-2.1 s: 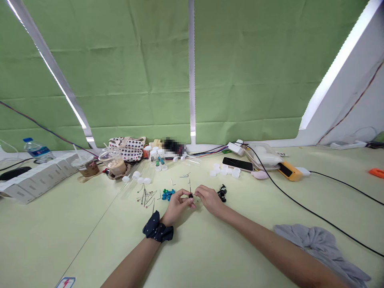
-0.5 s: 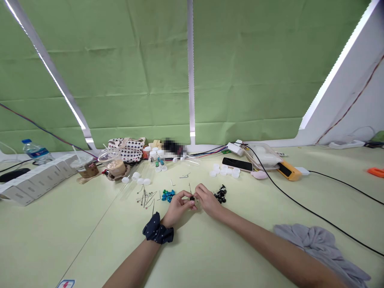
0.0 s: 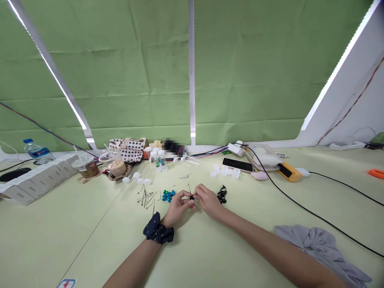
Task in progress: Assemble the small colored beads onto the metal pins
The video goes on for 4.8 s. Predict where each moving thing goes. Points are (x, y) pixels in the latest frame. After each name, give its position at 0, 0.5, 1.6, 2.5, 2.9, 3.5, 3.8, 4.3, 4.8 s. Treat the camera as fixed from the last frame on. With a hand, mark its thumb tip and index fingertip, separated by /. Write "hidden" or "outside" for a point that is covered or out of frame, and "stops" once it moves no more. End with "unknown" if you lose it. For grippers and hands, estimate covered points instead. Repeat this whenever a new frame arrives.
metal pin with dark beads: (191, 196) (192, 197) (192, 199) (185, 190) (186, 191) (185, 190) (184, 191) (186, 192) (188, 194)
small silver hex key: hidden hidden (198, 200) (199, 209) (204, 209) stops
black bead: hidden hidden hidden hidden hidden hidden (223, 188) (219, 183) (196, 194)
left hand: (194, 201)/(192, 198) (195, 202)/(192, 199) (194, 203)/(196, 201) (184, 192)/(186, 188) (185, 193)/(187, 189) (182, 191)/(184, 187) (182, 191)/(184, 187) (185, 194)/(185, 189) (188, 198)/(188, 193)
right hand: (197, 195)/(195, 198) (196, 195)/(195, 199) (200, 201)/(199, 205) (204, 209)/(203, 212) (204, 208)/(204, 210) (219, 184)/(215, 184) (225, 187)/(222, 186) (221, 184)/(221, 182) (196, 197)/(196, 194)

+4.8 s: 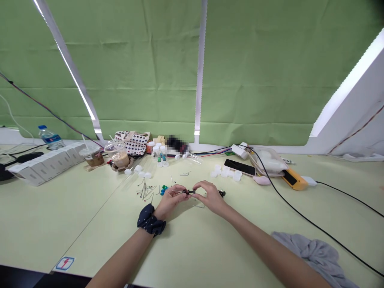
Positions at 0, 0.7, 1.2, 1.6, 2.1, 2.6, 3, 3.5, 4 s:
right hand: (193, 195)/(194, 191) (194, 192)/(194, 187) (194, 188)/(195, 192) (192, 192)/(194, 194) (194, 188)/(195, 194) (194, 188)/(195, 193) (193, 188)/(194, 202) (191, 192)/(194, 193) (194, 190)/(194, 186)

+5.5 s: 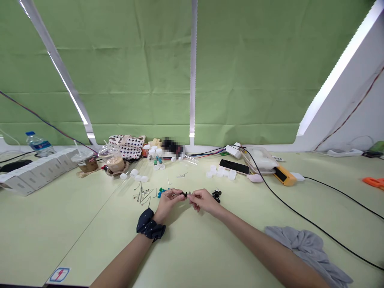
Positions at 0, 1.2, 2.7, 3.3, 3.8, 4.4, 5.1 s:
metal pin with dark beads: (185, 194) (186, 195) (186, 195) (186, 195) (185, 195) (184, 196) (204, 189)
black bead: (186, 194) (187, 196) (188, 196) (188, 195) (186, 196) (195, 192) (206, 187)
right hand: (188, 196)/(191, 204) (190, 191)/(190, 192) (190, 192)/(191, 190) (191, 189)/(190, 200) (188, 194)/(190, 191) (189, 197)/(190, 184) (210, 174)/(207, 178)

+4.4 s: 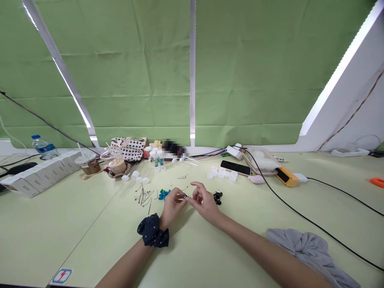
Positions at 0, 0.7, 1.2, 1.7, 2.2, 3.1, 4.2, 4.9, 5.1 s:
metal pin with dark beads: (185, 198) (205, 191) (209, 169) (195, 186) (190, 197) (184, 199) (191, 201) (187, 197) (189, 197)
black bead: (196, 193) (207, 189) (212, 169) (197, 184) hidden hidden hidden hidden hidden
clear plastic tube: hidden hidden (192, 158) (186, 186) (186, 197) (183, 205) (194, 197) (192, 192) (193, 192)
white plastic cap: hidden hidden hidden hidden hidden (224, 175) (228, 175) (208, 182) (204, 183)
right hand: (189, 199)/(191, 186) (211, 176)/(208, 180) (225, 165)/(219, 165) (210, 175)/(202, 177) (202, 183)/(194, 189) (200, 210)/(199, 211) (227, 177)/(230, 173) (208, 188)/(207, 178) (204, 190)/(201, 181)

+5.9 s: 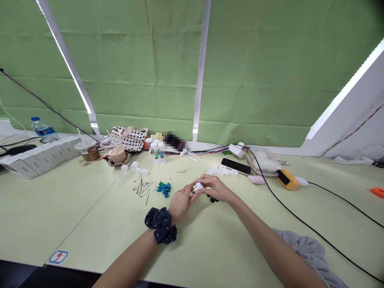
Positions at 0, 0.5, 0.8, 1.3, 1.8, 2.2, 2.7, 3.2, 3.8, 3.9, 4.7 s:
clear plastic tube: (192, 192) (192, 189) (185, 182) hidden hidden hidden hidden hidden hidden hidden hidden
white plastic cap: (197, 186) (198, 185) (183, 166) (161, 165) (146, 164) (136, 164) hidden hidden (144, 173) stops
green bead: (161, 184) (161, 184) (161, 184) (161, 184) (161, 184) (161, 184) (161, 184) (161, 184) (158, 179) (157, 176) (170, 175)
left hand: (198, 194)/(198, 183) (197, 191)/(196, 181) (184, 173)/(188, 170) unknown
right hand: (198, 192)/(192, 183) (196, 188)/(191, 179) (207, 172)/(203, 160) (216, 165)/(213, 169) (214, 169)/(212, 174) (213, 171)/(212, 176) (214, 173)/(213, 177) (208, 187)/(207, 187) (207, 185)/(206, 186) (206, 185)/(205, 185) (190, 179)/(188, 179)

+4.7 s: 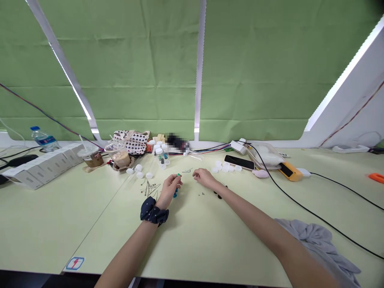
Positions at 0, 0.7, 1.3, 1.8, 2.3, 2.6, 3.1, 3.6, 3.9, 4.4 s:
green bead: (177, 175) (143, 180) (155, 180) (167, 179) (187, 186) (193, 191) (197, 195) (200, 193) (194, 186) (190, 182)
thin metal pin: hidden hidden (152, 187) (175, 181) (200, 192) (202, 183) (200, 188) (198, 188) (193, 178) (190, 175)
small silver hex key: (187, 172) (187, 171) (188, 171) (199, 182) (201, 196) hidden hidden hidden hidden hidden
left hand: (180, 177)/(182, 178) (152, 180)/(151, 179) (151, 185)/(151, 186) (176, 178)/(176, 180) (197, 185)/(197, 187) (200, 194)/(201, 188) (203, 198)/(201, 197) (202, 196)/(202, 194) (194, 185)/(195, 184) (190, 181)/(192, 180)
right hand: (196, 178)/(193, 178) (187, 173)/(187, 172) (191, 171)/(188, 169) (199, 179)/(198, 180) (200, 183)/(202, 189) (204, 174)/(204, 180) (201, 179)/(201, 184) (200, 182)/(201, 187) (204, 174)/(201, 179) (202, 195)/(203, 195)

